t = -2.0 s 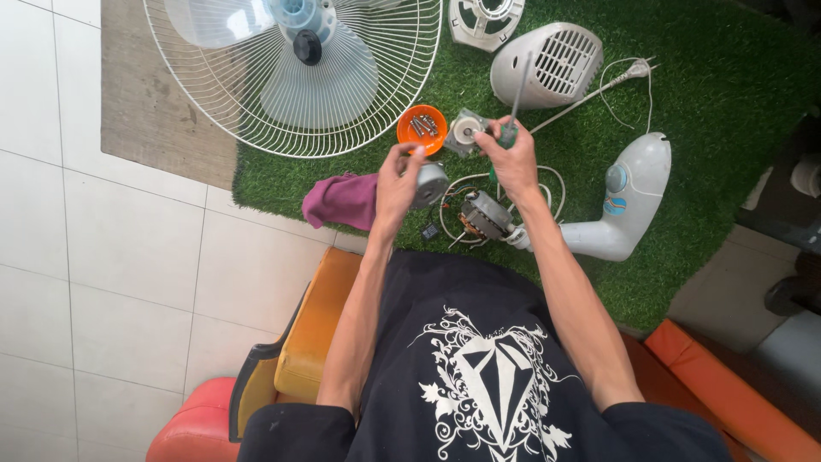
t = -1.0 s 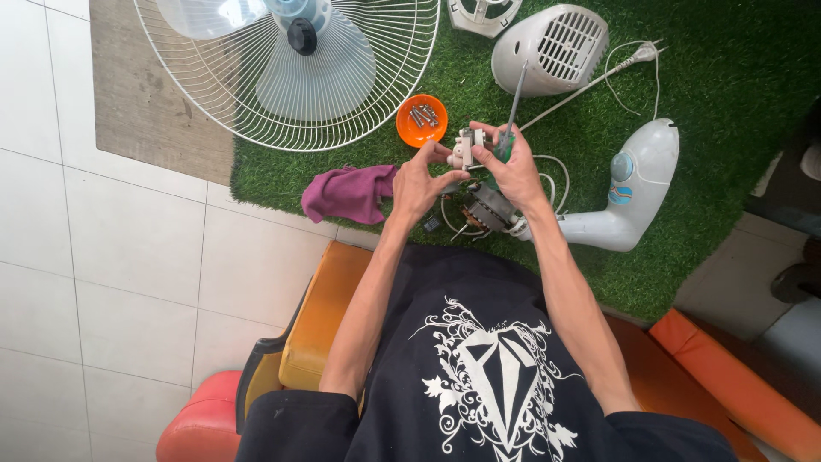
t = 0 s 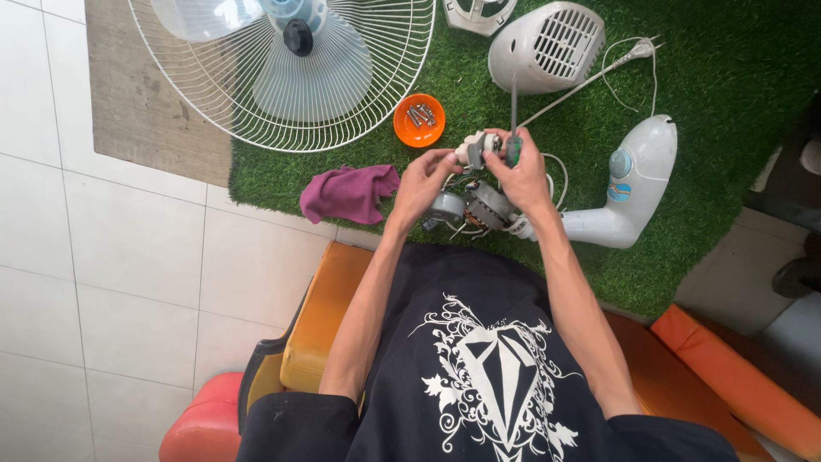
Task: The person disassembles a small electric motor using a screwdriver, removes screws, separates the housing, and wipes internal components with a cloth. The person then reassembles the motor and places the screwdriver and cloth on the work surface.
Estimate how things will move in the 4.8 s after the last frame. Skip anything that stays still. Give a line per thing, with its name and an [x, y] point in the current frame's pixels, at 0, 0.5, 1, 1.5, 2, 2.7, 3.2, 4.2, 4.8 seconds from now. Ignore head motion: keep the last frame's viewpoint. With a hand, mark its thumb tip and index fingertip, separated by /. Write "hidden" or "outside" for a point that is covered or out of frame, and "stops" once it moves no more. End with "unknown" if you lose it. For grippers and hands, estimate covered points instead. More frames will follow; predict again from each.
green-handled screwdriver: [514, 131] [529, 120] [540, 134] [518, 117] [464, 67] [460, 113] [504, 155] [542, 225] [519, 240]
small white and grey gearbox: [477, 150] [504, 129] [510, 114] stops
round grey metal motor end cap: [445, 208] [440, 173] [468, 143] [486, 155] stops
electric motor with copper windings: [488, 207] [488, 207] [488, 207] [488, 207] [488, 207] [488, 207] [488, 207] [490, 241] [492, 250]
left hand: [448, 157]/[451, 153] [419, 144]/[441, 152] [462, 147]/[464, 126] [474, 152]/[474, 130] [412, 126]/[399, 98] [413, 91]/[398, 86] [408, 95]/[401, 99] [489, 246]/[470, 194] [470, 242]/[462, 207]
right hand: [484, 152]/[501, 147] [503, 134]/[521, 127] [522, 146]/[535, 148] [499, 124]/[505, 125] [454, 81]/[460, 76] [440, 129]/[440, 124] [479, 168]/[477, 163] [519, 237]/[522, 227] [504, 262]/[523, 237]

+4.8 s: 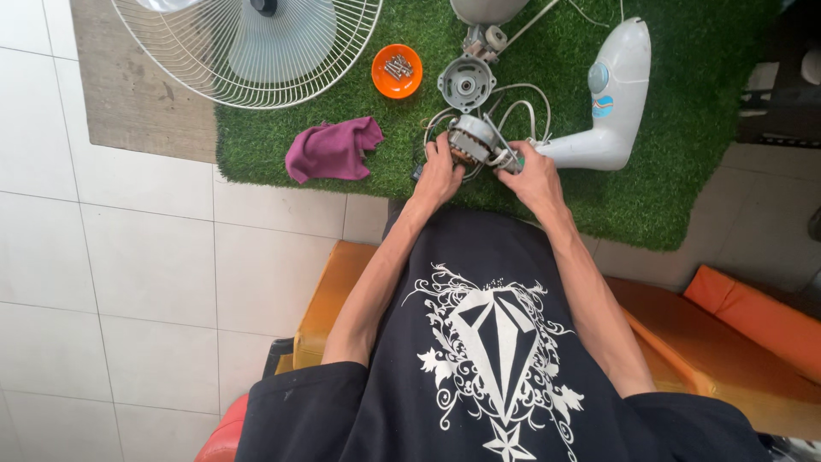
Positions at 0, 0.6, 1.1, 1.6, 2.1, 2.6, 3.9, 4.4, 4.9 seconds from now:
green-handled screwdriver: [505, 149] [508, 154] [503, 122] [510, 107] [502, 106] [499, 141] [503, 160] [523, 140] [511, 112]
left hand: [459, 168]/[444, 132] [464, 166]/[437, 146] [479, 170]/[438, 138] [480, 175]/[448, 131] [473, 174]/[451, 123] [474, 167]/[458, 114] [449, 122]/[455, 117] [438, 121]/[447, 117] [475, 156]/[462, 115]
right hand: [494, 173]/[510, 146] [492, 171]/[499, 154] [480, 139]/[493, 143] [474, 143]/[496, 128] [462, 152]/[489, 123] [461, 162]/[493, 112] [466, 173]/[494, 143] [495, 160]/[513, 157] [491, 137]/[501, 134]

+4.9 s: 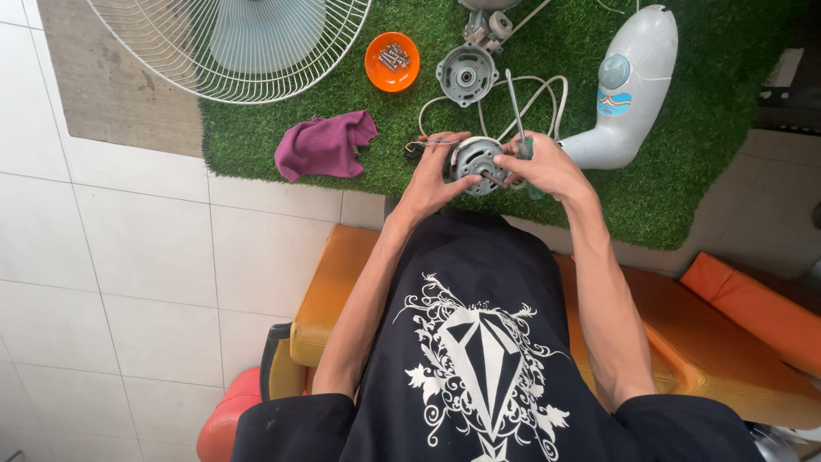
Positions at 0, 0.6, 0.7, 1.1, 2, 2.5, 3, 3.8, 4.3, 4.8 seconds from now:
green-handled screwdriver: [520, 131] [526, 127] [526, 130] [533, 166] [515, 200] [525, 194] [542, 133] [533, 114] stops
electric motor with copper windings: [476, 166] [476, 165] [477, 168] [476, 167] [481, 167] [493, 171] [499, 149] stops
left hand: [478, 181]/[466, 135] [479, 181]/[464, 133] [478, 198]/[463, 135] [477, 200]/[457, 143] [478, 154]/[448, 184] [465, 146]/[457, 194] [464, 162]/[465, 164] [466, 150]/[467, 138] [471, 123]/[474, 116] [464, 148]/[456, 142]
right hand: [497, 158]/[507, 153] [520, 160]/[526, 155] [521, 163]/[524, 157] [510, 186]/[518, 170] [495, 206]/[513, 168] [477, 202]/[524, 155] [496, 164]/[524, 150] [512, 126]/[525, 145] stops

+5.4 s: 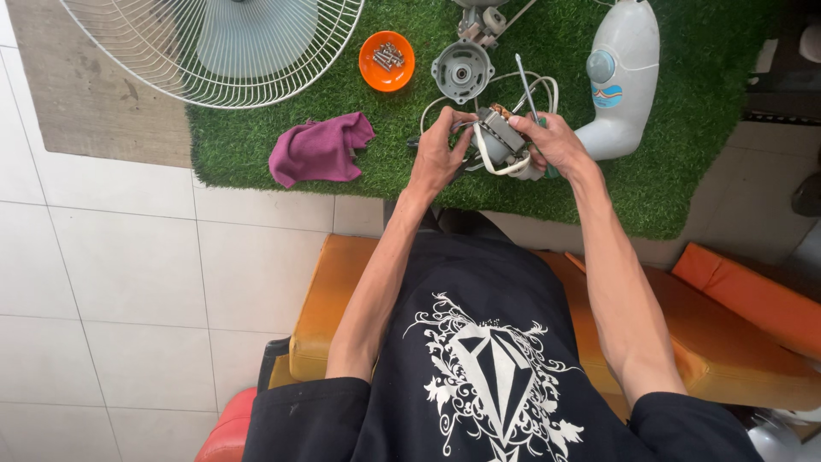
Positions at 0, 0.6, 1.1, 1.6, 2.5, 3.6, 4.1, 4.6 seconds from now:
green-handled screwdriver: [532, 108] [537, 128] [565, 161] [532, 128] [525, 178] [524, 163] [529, 163] [547, 158]
electric motor with copper windings: [498, 139] [503, 154] [493, 169] [495, 172] [495, 171] [500, 165] [503, 169] [496, 172]
left hand: [473, 129]/[467, 119] [478, 155]/[476, 142] [475, 157]/[456, 148] [476, 157]/[457, 149] [471, 154]/[482, 145] [488, 178]/[474, 155] [489, 179]/[473, 158] [484, 182]/[468, 163]
right hand: [513, 118]/[523, 137] [516, 140]/[525, 154] [519, 171]/[535, 167] [516, 132]/[538, 139] [508, 188]/[529, 182] [510, 217]/[519, 150] [505, 215]/[520, 155] [521, 181]/[522, 158]

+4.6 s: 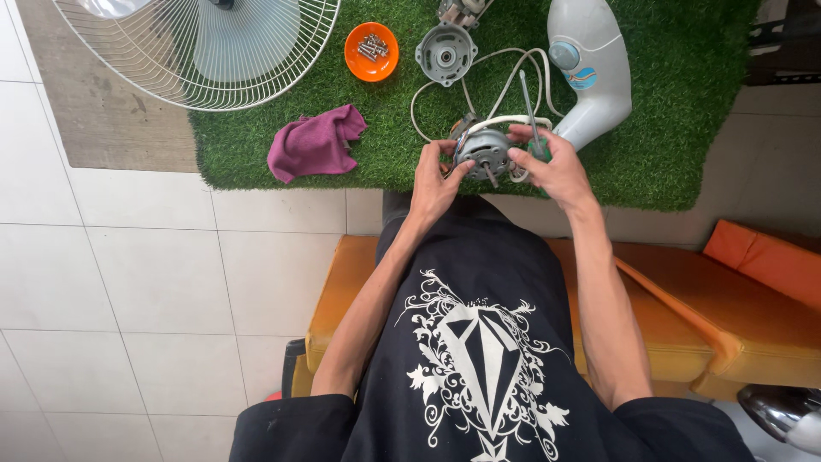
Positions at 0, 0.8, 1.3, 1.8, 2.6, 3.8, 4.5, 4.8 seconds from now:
green-handled screwdriver: [534, 131] [510, 135] [506, 140] [557, 179] [661, 144] [515, 118] [499, 123] [500, 123]
electric motor with copper windings: [482, 150] [480, 150] [473, 146] [479, 137] [476, 133] [470, 140] stops
white bent fan neck with blue dial: [593, 72] [593, 72] [593, 72] [593, 72] [643, 69] [591, 79] stops
left hand: [471, 162]/[455, 143] [474, 170]/[447, 124] [473, 170]/[449, 128] [473, 171]/[457, 117] [452, 169]/[466, 133] [472, 171]/[442, 113] [464, 176]/[444, 121] [460, 173]/[444, 120]
right hand: [507, 157]/[509, 133] [495, 164]/[503, 132] [490, 163]/[505, 138] [541, 178]/[543, 170] [623, 125]/[664, 112] [499, 133]/[496, 129] [460, 163]/[492, 122] [465, 165]/[489, 118]

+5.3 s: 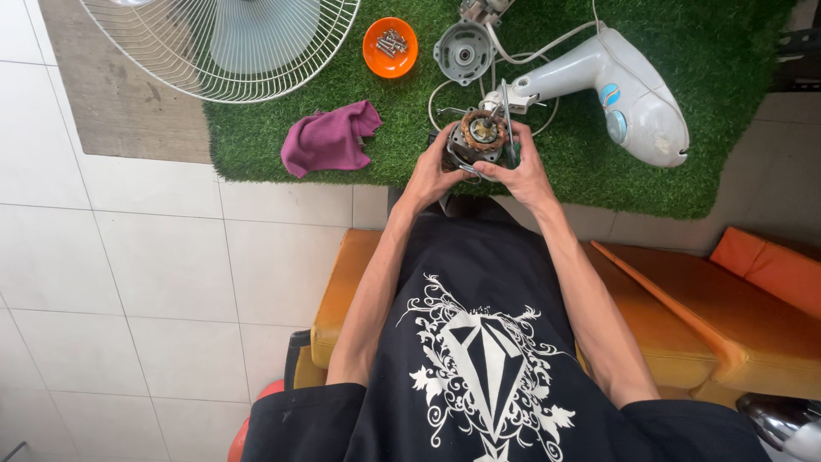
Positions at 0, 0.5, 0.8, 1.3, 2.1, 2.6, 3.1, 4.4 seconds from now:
green-handled screwdriver: [509, 131] [521, 129] [499, 116] [495, 121] [507, 117] [505, 127] [581, 119] [514, 32]
electric motor with copper windings: [478, 139] [474, 137] [471, 135] [473, 139] [478, 135] [479, 140] [483, 136] [480, 162]
purple cloth: [330, 140] [330, 140] [330, 140] [330, 140] [330, 140] [330, 140] [330, 140] [386, 163]
left hand: [472, 174]/[456, 121] [472, 179]/[455, 119] [474, 175]/[456, 115] [455, 165]/[460, 111] [463, 166]/[459, 107] [458, 168]/[463, 113] [457, 167]/[470, 114] [347, 138]/[377, 146]
right hand: [475, 170]/[499, 126] [487, 156]/[505, 118] [469, 160]/[493, 114] [462, 169]/[499, 119] [467, 160]/[497, 121] [471, 170]/[501, 126] [565, 152]/[571, 117] [388, 181]/[395, 146]

